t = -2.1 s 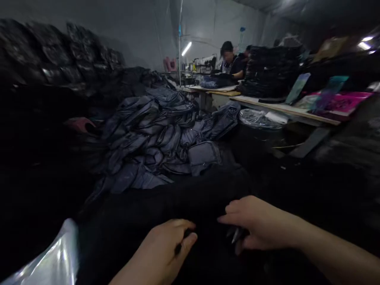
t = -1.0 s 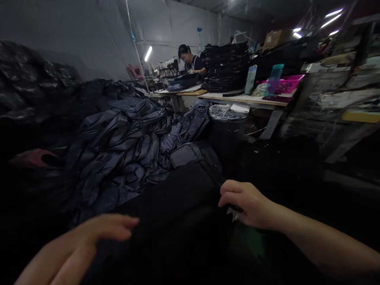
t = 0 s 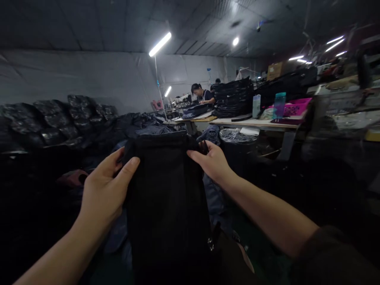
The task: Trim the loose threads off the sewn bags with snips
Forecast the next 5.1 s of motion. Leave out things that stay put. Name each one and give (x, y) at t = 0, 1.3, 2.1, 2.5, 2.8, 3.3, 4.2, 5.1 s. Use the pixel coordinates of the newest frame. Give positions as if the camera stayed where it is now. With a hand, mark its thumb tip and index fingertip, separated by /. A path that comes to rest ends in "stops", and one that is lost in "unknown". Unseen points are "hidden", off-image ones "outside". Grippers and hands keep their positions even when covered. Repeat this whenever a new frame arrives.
black backpack: (167, 214) (155, 239) (175, 236) (165, 238) (162, 239) (163, 253) (169, 253) (177, 248)
small thread snips: (203, 147) (186, 203) (198, 193) (189, 198) (189, 192) (190, 196) (191, 198) (199, 200)
left hand: (139, 157)/(129, 147) (129, 193)/(122, 188) (144, 232)/(147, 227) (136, 217)/(139, 211) (127, 220)/(130, 215) (125, 226)/(125, 222) (142, 243)/(148, 237) (143, 204)/(146, 204)
right hand: (187, 151)/(193, 151) (178, 199)/(185, 211) (194, 186)/(197, 195) (180, 199)/(184, 197) (178, 196)/(186, 198) (179, 196)/(187, 201) (180, 202)/(185, 202) (187, 205)/(190, 200)

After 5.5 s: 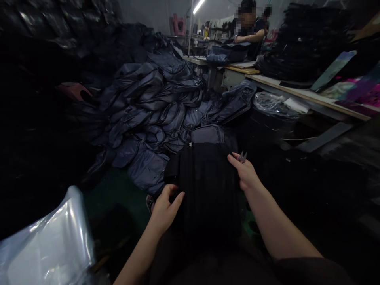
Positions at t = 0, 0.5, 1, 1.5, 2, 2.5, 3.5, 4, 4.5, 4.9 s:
black backpack: (207, 192) (205, 194) (199, 191) (202, 188) (203, 184) (200, 182) (200, 183) (201, 186) (199, 182) (198, 183)
small thread snips: (242, 158) (245, 168) (217, 206) (217, 208) (221, 206) (220, 194) (195, 180) (239, 176) (225, 166) (231, 167)
left hand: (183, 194)/(180, 189) (178, 192)/(175, 188) (173, 196)/(171, 189) (190, 199)/(192, 194) (185, 194)/(185, 197) (187, 187)/(188, 179) (187, 182)/(187, 181) (162, 194)/(166, 204) (176, 189)/(178, 196) (173, 189)/(172, 194)
right hand: (229, 157)/(230, 154) (233, 164)/(241, 156) (204, 211)/(204, 198) (205, 212)/(205, 200) (211, 209)/(210, 192) (213, 196)/(213, 178) (194, 179)/(196, 181) (231, 173)/(232, 170) (218, 167)/(221, 172) (223, 171)/(225, 174)

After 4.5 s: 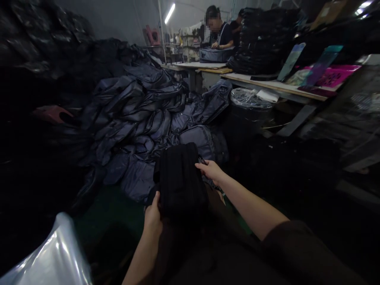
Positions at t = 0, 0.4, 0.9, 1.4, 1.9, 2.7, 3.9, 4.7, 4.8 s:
black backpack: (181, 182) (180, 183) (174, 177) (161, 172) (166, 180) (152, 194) (159, 217) (181, 195) (180, 196)
small thread snips: (202, 162) (209, 163) (207, 171) (193, 133) (201, 121) (205, 138) (211, 211) (216, 178) (217, 178)
left hand: (161, 193)/(164, 200) (157, 193)/(157, 199) (148, 178)/(147, 189) (129, 167)/(132, 174) (128, 169)/(128, 182) (97, 169)/(95, 183) unknown
right hand: (196, 164)/(201, 169) (201, 167)/(205, 170) (198, 172)/(201, 176) (180, 134)/(188, 140) (189, 116)/(198, 126) (196, 151)/(197, 150) (196, 227)/(211, 217) (216, 167)/(208, 176) (208, 180)/(207, 174)

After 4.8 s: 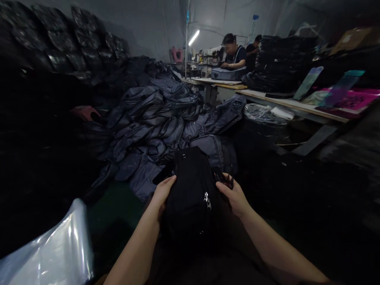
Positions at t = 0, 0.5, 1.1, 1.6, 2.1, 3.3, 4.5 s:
black backpack: (190, 194) (188, 196) (184, 185) (184, 196) (187, 205) (197, 200) (187, 201)
small thread snips: (227, 181) (231, 181) (219, 198) (210, 212) (206, 243) (191, 175) hidden
left hand: (177, 177)/(179, 178) (165, 182)/(169, 182) (182, 149)/(184, 137) (173, 207)/(174, 207) (181, 249)/(177, 252) (159, 177)/(148, 196) (159, 210)/(144, 205)
right hand: (219, 182)/(218, 177) (218, 183)/(219, 176) (201, 234)/(196, 202) (206, 211)/(199, 202) (207, 244)/(204, 240) (187, 184)/(192, 175) unknown

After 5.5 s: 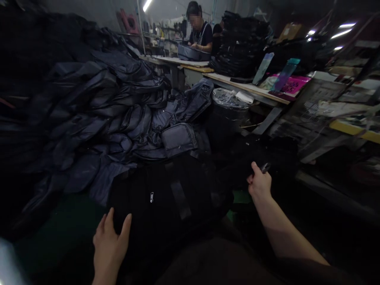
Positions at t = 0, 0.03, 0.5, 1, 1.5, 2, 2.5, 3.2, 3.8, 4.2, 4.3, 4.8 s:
black backpack: (166, 202) (167, 202) (167, 203) (162, 204) (156, 206) (159, 206) (161, 206) (158, 206) (163, 205) stops
small thread snips: (264, 168) (263, 168) (248, 168) (187, 212) (178, 163) (179, 169) (179, 171) (177, 173) (180, 173) stops
left hand: (129, 216)/(111, 210) (129, 217)/(111, 210) (139, 228)/(134, 212) unknown
right hand: (252, 162)/(257, 170) (251, 163)/(256, 171) (235, 164)/(236, 162) (185, 216)/(177, 201) (173, 164)/(173, 153) (173, 172)/(174, 165) (174, 174)/(175, 166) (175, 174)/(176, 166) (177, 174)/(178, 165) (177, 174)/(178, 165) (177, 174)/(178, 164) (178, 172)/(178, 161)

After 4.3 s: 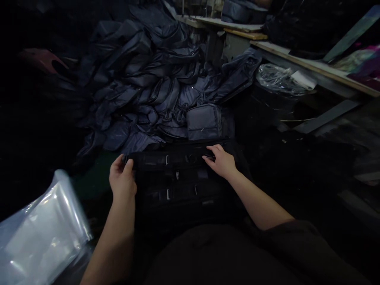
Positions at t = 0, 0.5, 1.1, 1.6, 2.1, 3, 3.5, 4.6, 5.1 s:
small thread snips: (209, 158) (211, 156) (212, 155) (211, 156) (169, 158) (156, 172) (146, 185) (145, 184) (137, 199)
left hand: (133, 161)/(123, 156) (125, 164)/(113, 158) (121, 164)/(115, 160) (115, 166)/(112, 167) (115, 192)/(114, 192) (140, 191)/(147, 190) (136, 194)/(140, 194) (133, 206)/(138, 201) (130, 206)/(133, 205)
right hand: (205, 158)/(207, 148) (206, 157)/(208, 145) (206, 156)/(208, 145) (206, 156)/(208, 146) (161, 163)/(157, 155) (150, 175)/(148, 170) (145, 189)/(149, 184) (143, 187)/(148, 184) (136, 205)/(141, 199)

